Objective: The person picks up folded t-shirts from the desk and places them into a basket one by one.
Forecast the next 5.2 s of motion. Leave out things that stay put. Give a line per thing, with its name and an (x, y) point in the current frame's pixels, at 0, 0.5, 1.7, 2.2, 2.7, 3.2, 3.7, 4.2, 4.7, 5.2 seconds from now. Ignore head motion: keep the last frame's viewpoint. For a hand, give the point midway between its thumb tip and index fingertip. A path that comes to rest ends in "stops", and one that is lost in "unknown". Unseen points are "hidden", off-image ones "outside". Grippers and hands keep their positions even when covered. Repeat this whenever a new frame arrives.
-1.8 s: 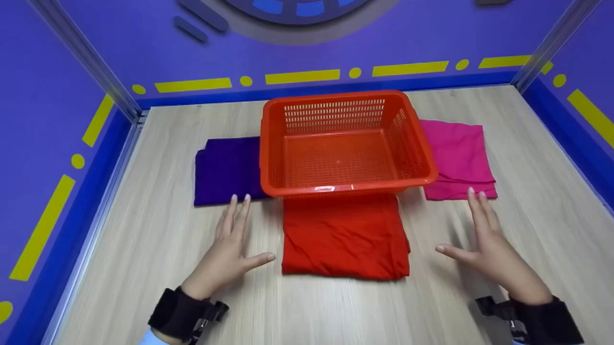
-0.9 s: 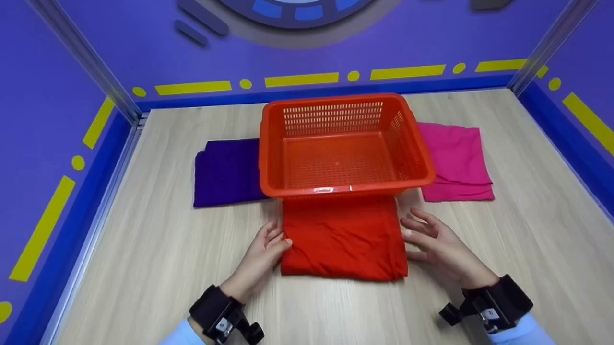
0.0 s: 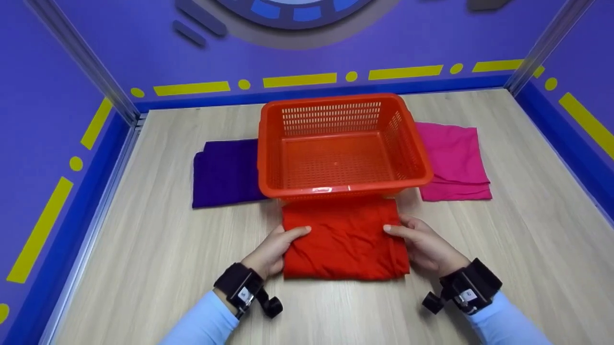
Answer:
folded red t-shirt: (344, 239) (344, 241) (353, 245) (353, 194) (350, 155) (340, 142) (340, 153) (342, 159) stops
left hand: (315, 230) (314, 229) (312, 229) (308, 182) (302, 157) (297, 143) (299, 150) (303, 153) (307, 158) (306, 166)
right hand: (385, 227) (379, 232) (397, 239) (401, 188) (397, 151) (380, 138) (378, 143) (380, 148) (375, 148) (373, 153)

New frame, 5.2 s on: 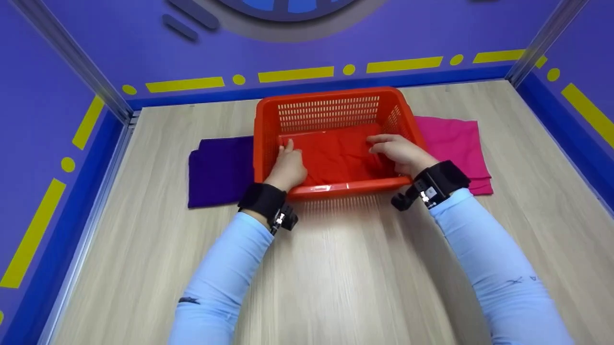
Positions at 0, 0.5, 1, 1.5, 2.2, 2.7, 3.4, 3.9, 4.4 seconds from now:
folded purple t-shirt: (228, 171) (228, 171) (228, 171) (228, 171) (229, 171) (230, 180) (223, 226) (237, 254) (273, 258)
left hand: (304, 163) (308, 170) (306, 146) (248, 140) (255, 166) (258, 176) (251, 223) (271, 250) (307, 254)
right hand: (372, 149) (376, 148) (410, 126) stops

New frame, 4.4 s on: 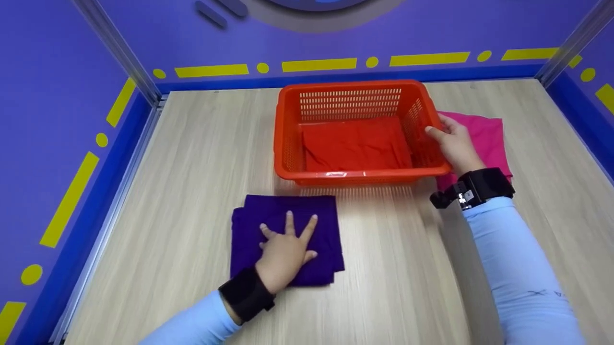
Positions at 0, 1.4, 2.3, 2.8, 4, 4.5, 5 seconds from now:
folded purple t-shirt: (287, 240) (350, 236) (350, 236) (348, 237) (348, 238) (349, 238) (360, 236)
left hand: (320, 238) (375, 236) (303, 231) (300, 237) (326, 241) (326, 243) (332, 241)
right hand: (431, 123) (432, 123) (443, 177) (411, 223) (376, 240) (379, 237) (393, 237)

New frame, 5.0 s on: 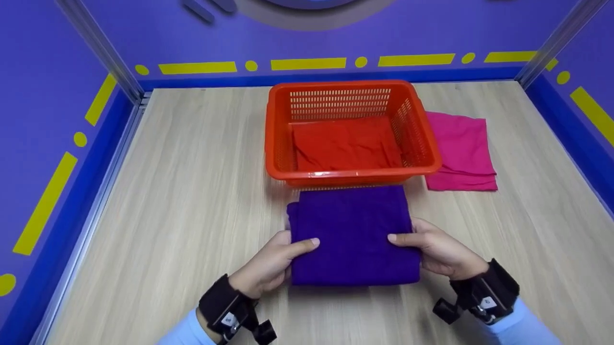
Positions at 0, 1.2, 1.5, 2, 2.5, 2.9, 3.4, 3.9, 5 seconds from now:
folded purple t-shirt: (353, 236) (366, 135) (354, 115) (344, 131) (346, 139) stops
left hand: (326, 241) (325, 144) (316, 126) (307, 135) (307, 143) (310, 145) (310, 155) (306, 134) (274, 131)
right hand: (386, 236) (412, 128) (396, 110) (374, 127) (385, 130) (380, 139) (378, 143) (378, 142) (435, 112)

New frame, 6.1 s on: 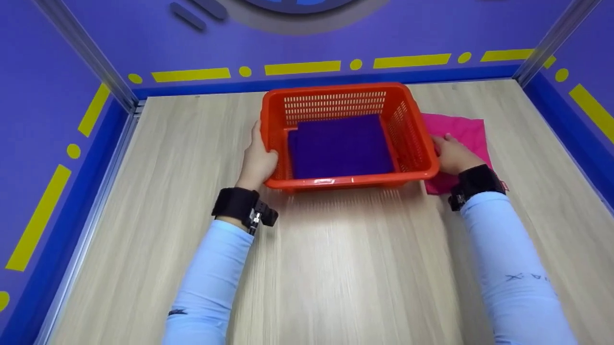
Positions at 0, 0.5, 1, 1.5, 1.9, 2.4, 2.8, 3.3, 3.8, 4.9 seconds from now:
folded pink t-shirt: (455, 151) (463, 163) (468, 178) (470, 199) (463, 223) (439, 244) (420, 250) (391, 250) (365, 247) (358, 246)
right hand: (425, 151) (444, 168) (451, 183) (453, 206) (446, 232) (422, 252) (405, 258) (378, 258) (353, 258) (351, 261)

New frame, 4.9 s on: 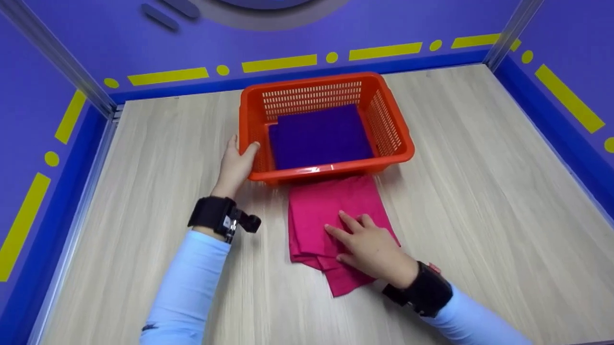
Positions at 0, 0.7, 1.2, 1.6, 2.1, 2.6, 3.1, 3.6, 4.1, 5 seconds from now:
folded pink t-shirt: (342, 232) (342, 231) (342, 232) (345, 245) (347, 213) (341, 136) (314, 81) (313, 112) (315, 125) (316, 133)
left hand: (249, 141) (285, 224) (315, 235) (314, 248) (308, 225) (294, 155) (279, 103) (286, 130) (282, 138) (287, 145)
right hand: (335, 246) (396, 216) (380, 227) (378, 243) (393, 215) (384, 137) (354, 93) (346, 117) (348, 127) (352, 134)

